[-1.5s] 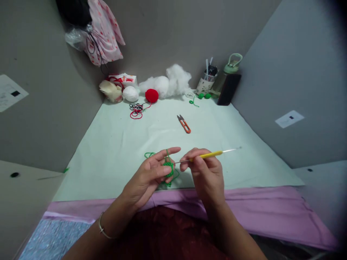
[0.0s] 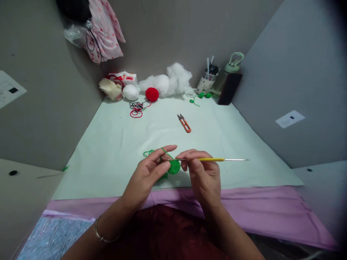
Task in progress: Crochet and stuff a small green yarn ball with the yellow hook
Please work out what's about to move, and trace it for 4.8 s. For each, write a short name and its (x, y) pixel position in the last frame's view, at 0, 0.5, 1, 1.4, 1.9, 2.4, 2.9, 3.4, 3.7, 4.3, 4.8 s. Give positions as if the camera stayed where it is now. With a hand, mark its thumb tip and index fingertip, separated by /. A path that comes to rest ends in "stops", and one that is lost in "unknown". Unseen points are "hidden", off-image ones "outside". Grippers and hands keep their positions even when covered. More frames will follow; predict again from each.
yellow-handled crochet hook: (209, 160) (209, 159) (205, 150) (205, 152) (211, 156) (221, 157) (216, 157) (215, 158) (214, 158) (207, 155) (203, 162)
small green crochet piece: (173, 167) (174, 170) (173, 169) (176, 172) (175, 171) (174, 170) (172, 172) (172, 173) (172, 174) (174, 180) (175, 175)
left hand: (170, 162)/(173, 147) (178, 167)/(179, 153) (173, 163)/(179, 148) (178, 168)/(179, 150) (178, 169)/(181, 156) (176, 167)/(177, 160) (174, 166)/(178, 158) (173, 168)/(179, 159) (173, 168)/(179, 159) (175, 174)/(179, 148) (179, 174)/(177, 147)
right hand: (191, 159)/(185, 159) (187, 157)/(181, 158) (194, 150)/(188, 152) (192, 152)/(187, 156) (191, 153)/(187, 154) (202, 155)/(196, 156) (198, 157)/(192, 159) (196, 159)/(190, 160) (195, 159)/(188, 162) (192, 160)/(186, 166) (188, 161)/(183, 163)

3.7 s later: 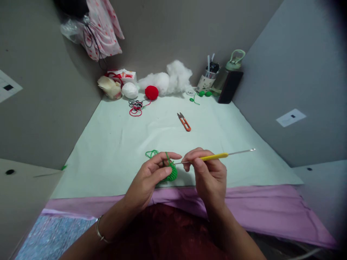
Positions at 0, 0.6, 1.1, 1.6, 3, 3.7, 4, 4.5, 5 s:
yellow-handled crochet hook: (214, 157) (207, 153) (203, 161) (198, 161) (215, 160) (209, 156) (204, 152) (203, 160) (205, 153)
small green crochet piece: (171, 173) (173, 179) (175, 174) (174, 174) (167, 170) (169, 170) (169, 171) (172, 167) (172, 165)
left hand: (173, 167)/(179, 158) (174, 173)/(179, 147) (178, 173)/(176, 146) (181, 176)/(170, 137) (172, 164)/(170, 140) (173, 168)/(174, 143) (175, 169)/(176, 145) (178, 169)/(172, 143) (174, 165)/(171, 145)
right hand: (194, 158)/(188, 161) (192, 159)/(186, 165) (188, 160)/(182, 162) (181, 164)/(178, 162) (193, 161)/(187, 161) (192, 156)/(187, 157) (195, 153)/(191, 157) (186, 159)/(181, 158) (194, 152)/(187, 157)

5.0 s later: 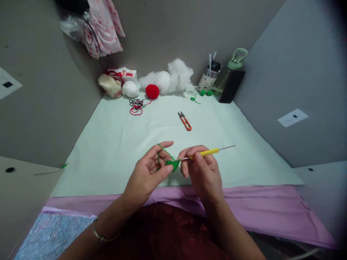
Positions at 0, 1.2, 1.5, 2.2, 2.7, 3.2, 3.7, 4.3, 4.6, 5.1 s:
yellow-handled crochet hook: (207, 152) (206, 165) (200, 178) (213, 158) (205, 155) (215, 160) (198, 189) (215, 171) (214, 160) (208, 151)
small green crochet piece: (172, 165) (173, 166) (171, 168) (167, 168) (172, 165) (166, 165) (166, 159) (169, 165) (169, 167) (166, 168)
left hand: (175, 164)/(172, 144) (176, 163)/(175, 145) (173, 162)/(177, 144) (167, 160)/(175, 149) (175, 167)/(175, 148) (173, 165)/(174, 149) (169, 162)/(173, 146) (170, 162)/(173, 144) (174, 166)/(175, 147) (170, 169)/(180, 150)
right hand: (195, 151)/(189, 157) (182, 160)/(176, 158) (177, 166)/(170, 159) (195, 157)/(187, 158) (190, 155)/(182, 157) (191, 161)/(183, 163) (175, 171)/(166, 169) (188, 165)/(180, 163) (191, 160)/(185, 162) (195, 153)/(189, 157)

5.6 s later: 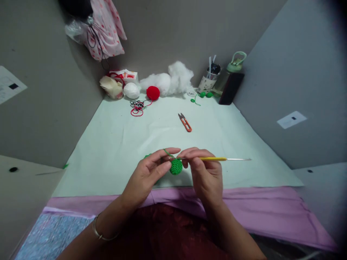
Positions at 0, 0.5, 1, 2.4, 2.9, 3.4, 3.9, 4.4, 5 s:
yellow-handled crochet hook: (211, 159) (213, 159) (213, 157) (215, 158) (209, 152) (219, 166) (206, 196) (215, 178) (210, 192)
small green crochet piece: (176, 167) (170, 166) (169, 166) (169, 166) (169, 166) (168, 164) stops
left hand: (172, 164)/(178, 151) (173, 166)/(176, 149) (172, 167)/(175, 149) (170, 161)/(172, 145) (173, 166)/(173, 148) (170, 167)/(174, 149) (170, 163)/(170, 145) (169, 164)/(170, 147) (170, 163)/(167, 144)
right hand: (191, 157)/(186, 158) (195, 158)/(187, 160) (195, 158)/(187, 163) (195, 157)/(187, 159) (195, 153)/(187, 158) (190, 166)/(181, 167) (179, 174)/(171, 173) (186, 172)/(175, 172) (183, 173)/(173, 169)

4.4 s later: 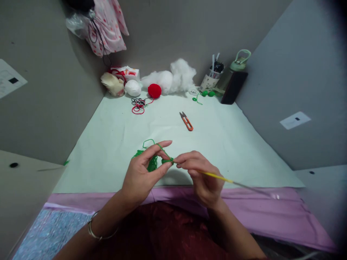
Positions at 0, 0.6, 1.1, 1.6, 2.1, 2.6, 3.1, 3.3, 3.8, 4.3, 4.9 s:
yellow-handled crochet hook: (219, 177) (213, 191) (221, 170) (224, 172) (219, 185) (219, 180) (202, 204) (203, 190) (218, 170) (208, 162) (213, 157)
small green crochet piece: (168, 161) (169, 161) (170, 163) (169, 161) (168, 158) (168, 158) (167, 157) (168, 158) (169, 165) (174, 170) (167, 166)
left hand: (170, 162)/(172, 145) (172, 161)/(170, 142) (173, 161)/(171, 144) (171, 163)/(171, 149) (168, 160)/(168, 144) (167, 160)/(169, 152) (165, 159)/(168, 150) (169, 161)/(170, 147) (174, 163)/(174, 143) (176, 169)/(177, 150) (169, 161)/(177, 150)
right hand: (188, 171)/(177, 170) (185, 172)/(176, 168) (194, 163)/(183, 164) (194, 167)/(184, 168) (187, 173)/(176, 171) (189, 171)/(178, 169) (174, 172)/(165, 171) (177, 170)/(168, 166) (188, 164)/(180, 162) (188, 160)/(181, 162) (194, 157)/(185, 160)

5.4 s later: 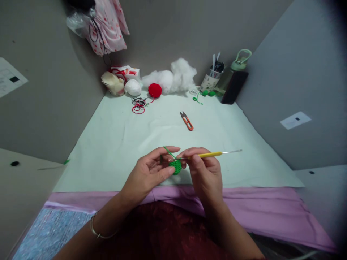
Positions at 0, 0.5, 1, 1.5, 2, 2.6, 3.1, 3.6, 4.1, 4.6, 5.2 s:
yellow-handled crochet hook: (208, 155) (218, 160) (199, 198) (220, 162) (194, 193) (207, 154) (213, 152) (198, 201) (212, 171) (210, 154) (199, 139)
small green crochet piece: (175, 167) (168, 165) (164, 164) (169, 165) (171, 167) (175, 167) (170, 168) (174, 167) (171, 165) (172, 167) (184, 153)
left hand: (176, 168)/(178, 150) (170, 166)/(176, 151) (167, 163)/(178, 149) (173, 162)/(174, 144) (175, 161)/(177, 144) (177, 168)/(180, 150) (175, 170)/(178, 151) (175, 165)/(178, 147) (178, 165)/(178, 147) (173, 161)/(175, 153) (183, 161)/(172, 124)
right hand: (191, 155)/(184, 156) (192, 160)/(183, 161) (178, 175)/(170, 171) (195, 160)/(188, 159) (177, 168)/(170, 162) (190, 154)/(184, 156) (195, 157)/(186, 160) (179, 171)/(170, 168) (182, 165)/(175, 161) (193, 155)/(185, 157) (204, 136)/(194, 142)

